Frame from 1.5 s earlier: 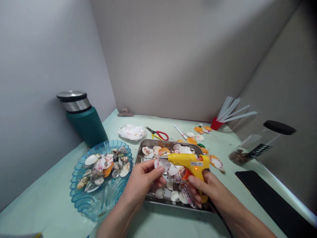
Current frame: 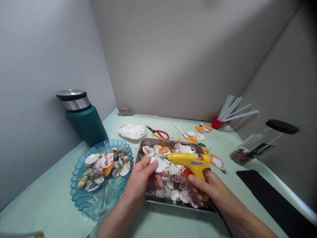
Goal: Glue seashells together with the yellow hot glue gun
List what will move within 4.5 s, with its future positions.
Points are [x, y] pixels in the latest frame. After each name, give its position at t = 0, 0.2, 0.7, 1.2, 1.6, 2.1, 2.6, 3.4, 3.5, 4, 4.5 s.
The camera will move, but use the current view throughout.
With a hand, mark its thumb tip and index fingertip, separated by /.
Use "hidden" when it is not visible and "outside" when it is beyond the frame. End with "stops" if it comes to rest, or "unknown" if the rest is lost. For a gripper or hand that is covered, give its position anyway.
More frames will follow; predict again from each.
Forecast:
yellow hot glue gun: [192, 163] [192, 164] [192, 165] [192, 165] [192, 165] [192, 165] [192, 165] [197, 169] [193, 170] [203, 175] [218, 182]
white scallop shell: [159, 164] [159, 165] [156, 163] [159, 166] [156, 164] [160, 167] [154, 163] [139, 151] stops
left hand: [161, 160]/[161, 167] [163, 162]/[161, 170] [160, 159]/[157, 168] [165, 161]/[159, 170] [160, 159]/[154, 168] [165, 162]/[160, 169] [159, 158]/[152, 166] [142, 151]/[142, 157] stops
right hand: [187, 174]/[197, 192] [187, 174]/[196, 190] [186, 175]/[191, 185] [186, 175]/[191, 185] [186, 175]/[192, 186] [186, 175]/[192, 187] [186, 175]/[193, 187] [203, 175]/[198, 160] [201, 176]/[198, 163] [164, 165]/[164, 165] [160, 156]/[158, 157]

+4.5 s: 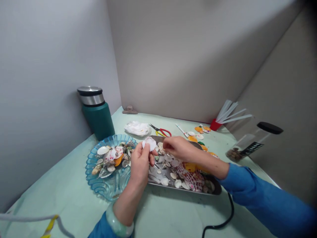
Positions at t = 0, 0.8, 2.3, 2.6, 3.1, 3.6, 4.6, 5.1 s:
yellow hot glue gun: [192, 167] [192, 167] [192, 167] [192, 167] [192, 167] [192, 167] [203, 156] [195, 155]
white scallop shell: [149, 143] [170, 158] [171, 158] [171, 158] [171, 158] [171, 159] [165, 154] [164, 154]
left hand: [152, 144]/[152, 149] [173, 156]/[172, 156] [170, 153]/[168, 161] [170, 153]/[168, 162] [170, 153]/[168, 162] [170, 153]/[168, 163] [169, 151]/[166, 156] [169, 149]/[163, 157]
right hand: [166, 150]/[164, 150] [178, 150]/[179, 153] [177, 151]/[182, 159] [177, 151]/[182, 159] [177, 152]/[182, 160] [177, 151]/[182, 160] [209, 162]/[205, 157] [190, 164]/[188, 162]

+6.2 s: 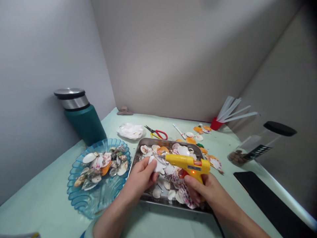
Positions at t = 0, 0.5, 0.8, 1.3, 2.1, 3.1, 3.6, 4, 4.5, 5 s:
left hand: [160, 159]/[156, 171] [159, 160]/[156, 172] [155, 156]/[151, 168] [157, 157]/[153, 169] [156, 157]/[152, 169] [153, 156]/[149, 169] [155, 157]/[152, 170] [154, 156]/[151, 169] [157, 159]/[154, 171] [157, 159]/[154, 171]
right hand: [183, 175]/[182, 181] [183, 175]/[182, 182] [183, 177]/[186, 189] [183, 177]/[182, 183] [183, 177]/[181, 182] [182, 182]/[178, 179] [182, 180]/[182, 184] [182, 179]/[179, 175] [182, 179]/[180, 182] [183, 178]/[180, 176]

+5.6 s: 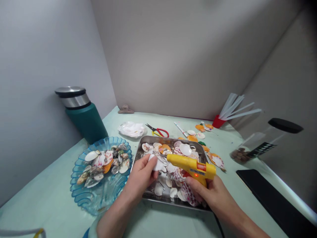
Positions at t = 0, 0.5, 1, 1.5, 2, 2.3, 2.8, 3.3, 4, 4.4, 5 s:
yellow hot glue gun: [194, 169] [193, 169] [194, 169] [194, 169] [193, 170] [193, 170] [193, 170] [192, 171] [194, 171] [190, 174] [191, 173]
white scallop shell: [157, 163] [157, 163] [158, 163] [157, 161] [158, 164] [158, 164] [158, 164] [156, 163] [159, 167] [161, 170] [157, 166]
right hand: [185, 176]/[182, 175] [184, 176]/[181, 170] [185, 177]/[181, 169] [185, 177]/[181, 169] [184, 177]/[179, 167] [184, 178]/[178, 168] [184, 178]/[179, 169] [183, 179]/[177, 169] [184, 179]/[178, 169] [182, 182]/[177, 169] [182, 182]/[177, 170]

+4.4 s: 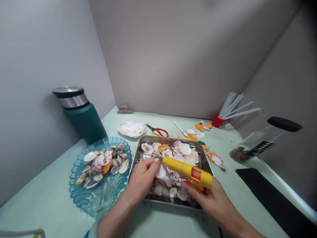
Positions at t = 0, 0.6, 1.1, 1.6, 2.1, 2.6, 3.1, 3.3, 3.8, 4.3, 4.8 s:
yellow hot glue gun: [189, 173] [190, 173] [189, 174] [189, 173] [189, 173] [190, 172] [192, 171] [192, 171] [197, 163] [201, 165] [199, 165]
white scallop shell: [160, 170] [157, 166] [156, 165] [157, 165] [158, 166] [158, 164] [157, 164] [158, 164] [166, 167] [174, 177] [174, 178]
small metal hair clip: [160, 161] [159, 160] [158, 160] [159, 161] [160, 161] [160, 159] [159, 158] [159, 158] [169, 163] [176, 171] [176, 172]
left hand: [160, 162]/[157, 174] [156, 156]/[157, 168] [154, 155]/[155, 170] [155, 157]/[156, 174] [155, 158]/[156, 174] [154, 157]/[156, 171] [153, 156]/[155, 172] [153, 155]/[155, 172] [163, 161]/[163, 179] [173, 173]/[170, 190] [173, 175]/[166, 190]
right hand: [181, 182]/[176, 168] [181, 182]/[176, 169] [181, 185]/[176, 173] [181, 184]/[177, 167] [181, 183]/[177, 167] [181, 181]/[178, 174] [182, 179]/[178, 171] [183, 179]/[178, 172] [185, 172]/[183, 164] [186, 175]/[185, 171] [185, 177]/[185, 170]

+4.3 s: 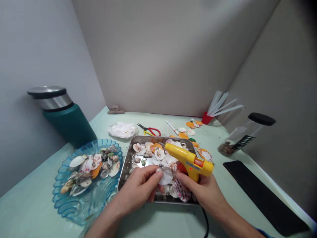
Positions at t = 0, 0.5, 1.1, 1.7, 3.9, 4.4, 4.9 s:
white scallop shell: [165, 176] [165, 177] [165, 178] [165, 178] hidden hidden outside
blue glass plate of shells: [88, 178] [88, 178] [88, 178] [88, 178] [87, 176] [47, 208] [44, 216]
left hand: [163, 172]/[162, 189] [164, 174]/[157, 190] [164, 174]/[156, 190] [164, 173]/[157, 190] [124, 151]/[123, 149] [101, 178]/[110, 166] [133, 166]/[135, 166]

